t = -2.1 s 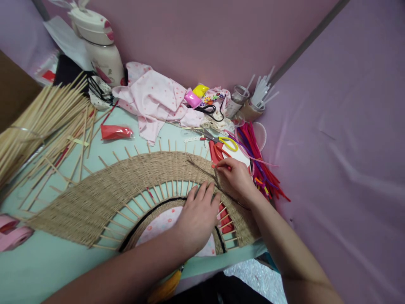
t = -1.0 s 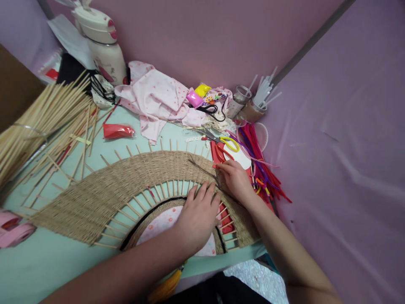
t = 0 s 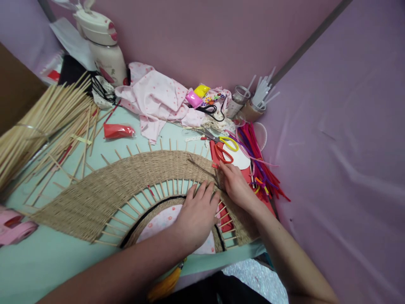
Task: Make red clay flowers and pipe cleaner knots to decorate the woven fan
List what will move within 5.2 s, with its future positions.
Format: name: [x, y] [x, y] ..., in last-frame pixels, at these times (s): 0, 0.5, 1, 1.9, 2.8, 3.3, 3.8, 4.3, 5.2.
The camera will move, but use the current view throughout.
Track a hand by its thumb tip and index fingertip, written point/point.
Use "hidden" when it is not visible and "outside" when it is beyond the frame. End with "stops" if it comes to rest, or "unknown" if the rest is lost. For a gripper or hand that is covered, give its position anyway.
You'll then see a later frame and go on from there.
red clay packet: [118, 131] [118, 131] [118, 131] [150, 129] [183, 152] [187, 157] [186, 159] [185, 164] [142, 125]
left hand: [220, 217]/[219, 192] [219, 216]/[219, 191] [221, 219]/[220, 191] [153, 135]/[157, 124] [181, 149]/[191, 145] [180, 153]/[192, 150] [181, 160]/[192, 154] [183, 165]/[191, 159] [144, 133]/[146, 129]
right hand: [227, 176]/[216, 162] [225, 176]/[215, 165] [229, 171]/[222, 156] [174, 137]/[169, 136] [193, 149]/[202, 143] [199, 153]/[206, 147] [205, 155]/[214, 149] [200, 165]/[194, 162] [250, 163]/[246, 154]

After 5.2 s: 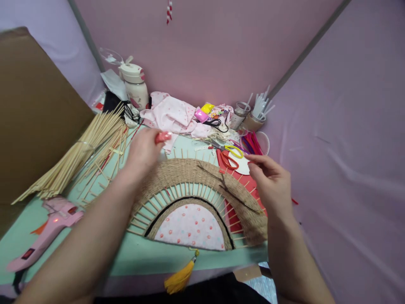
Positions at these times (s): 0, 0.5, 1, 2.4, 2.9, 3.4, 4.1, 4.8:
red clay packet: [163, 138] [151, 141] [138, 144] stops
small red clay petal: [248, 162] [257, 175] hidden hidden hidden hidden [215, 205] [227, 198]
left hand: [164, 144]/[165, 141] [164, 145]/[157, 134] [197, 170]/[219, 173] [193, 171]/[226, 179] [198, 176]/[228, 177] [199, 178]/[227, 181] [195, 171]/[223, 174] [230, 196]/[229, 200]
right hand: [249, 164]/[246, 157] [257, 171]/[254, 178] [202, 217]/[208, 183] [196, 255]/[204, 187] [191, 260]/[200, 191] [201, 243]/[208, 183] [219, 203]/[212, 200] [232, 204]/[231, 185]

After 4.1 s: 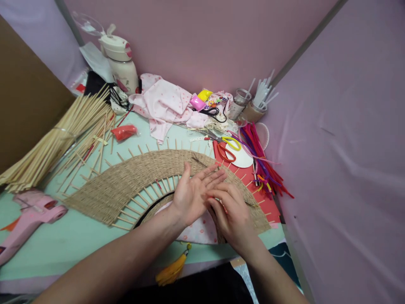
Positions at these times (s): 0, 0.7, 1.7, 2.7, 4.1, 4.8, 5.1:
small red clay petal: [208, 199] [221, 193] [225, 169] [216, 166] stops
left hand: [188, 163]/[218, 166] [224, 191]/[223, 194] [223, 176]/[227, 191] [218, 186]/[221, 195] [220, 193]/[225, 200] [212, 168]/[213, 169] [212, 164]/[216, 167]
right hand: [213, 198]/[205, 195] [226, 198]/[226, 179] [227, 172]/[222, 171] [218, 167]/[214, 169] [226, 172]/[220, 158] [228, 180]/[225, 178] [230, 190]/[231, 191]

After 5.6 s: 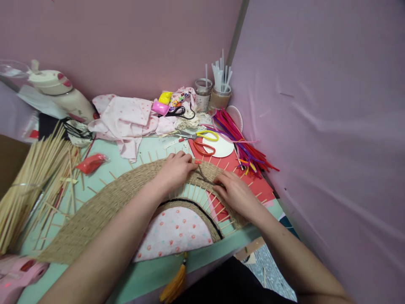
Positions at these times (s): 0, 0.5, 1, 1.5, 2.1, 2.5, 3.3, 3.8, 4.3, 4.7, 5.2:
red clay packet: [91, 164] [91, 164] [91, 164] [91, 164] [91, 164] [110, 167] [156, 174] [162, 181] [162, 181] [163, 179] [110, 169]
left hand: [193, 170]/[197, 169] [192, 170]/[198, 168] [193, 166]/[197, 167] [194, 167]/[199, 166] [189, 162]/[195, 156] [117, 158]/[106, 142] [145, 182]/[154, 171] [155, 188]/[160, 177] [162, 189]/[165, 177] [146, 184]/[154, 174] [119, 172]/[113, 160]
right hand: [214, 186]/[216, 187] [214, 186]/[216, 187] [214, 186]/[216, 187] [214, 187]/[216, 187] [214, 187]/[216, 187] [216, 187]/[216, 186] [156, 186]/[151, 183] [165, 185]/[163, 189] [164, 190]/[160, 189] [167, 191]/[172, 189] [168, 182]/[173, 180]

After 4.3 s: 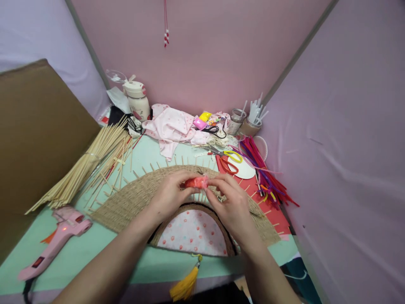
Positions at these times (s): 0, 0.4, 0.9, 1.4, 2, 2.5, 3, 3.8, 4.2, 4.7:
red clay packet: [197, 182] [198, 180] [154, 160] [148, 159] stops
small red clay piece: hidden [212, 185] [211, 182] [209, 194] [237, 188] [245, 186] [240, 194] [230, 194] [217, 206] hidden
tiny red clay lump: hidden hidden hidden [203, 194] [192, 150] [194, 149] [196, 147] [175, 152] stops
left hand: [201, 187]/[204, 178] [190, 179]/[197, 173] [167, 164]/[163, 153] [204, 193]/[206, 194] [190, 149]/[188, 156] [195, 152]/[196, 145] [198, 146]/[197, 152] [207, 168]/[211, 168] [218, 205]/[216, 204] [202, 190]/[217, 185]
right hand: [208, 187]/[205, 185] [210, 189]/[212, 189] [213, 182]/[214, 182] [211, 197]/[213, 198] [237, 191]/[244, 188] [246, 183]/[243, 189] [239, 193]/[238, 200] [229, 193]/[231, 192] [214, 206]/[218, 204] [190, 229]/[206, 181]

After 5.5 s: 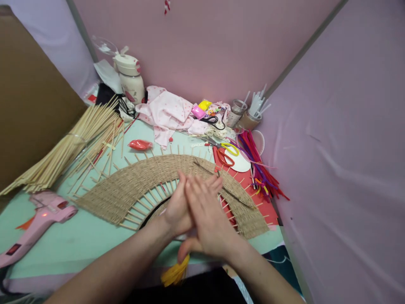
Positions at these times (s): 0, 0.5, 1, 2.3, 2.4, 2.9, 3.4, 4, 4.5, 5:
small red clay piece: hidden hidden hidden [215, 193] [215, 194] [211, 191] [215, 194] [229, 170] [221, 170] [220, 170]
left hand: [178, 167]/[213, 170] [179, 166]/[212, 170] [187, 168]/[220, 173] [215, 192]/[217, 194] [216, 194]/[217, 193] [212, 190]/[218, 192] [219, 190]/[219, 196] [214, 182]/[216, 195] [214, 187]/[215, 198] [213, 187]/[215, 199]
right hand: [179, 251]/[191, 184] [185, 238]/[198, 181] [189, 246]/[201, 180] [217, 195]/[214, 188] [218, 195]/[216, 185] [224, 195]/[222, 185] [220, 196]/[216, 186] [230, 174]/[227, 173] [223, 171]/[222, 172] [223, 171]/[220, 172]

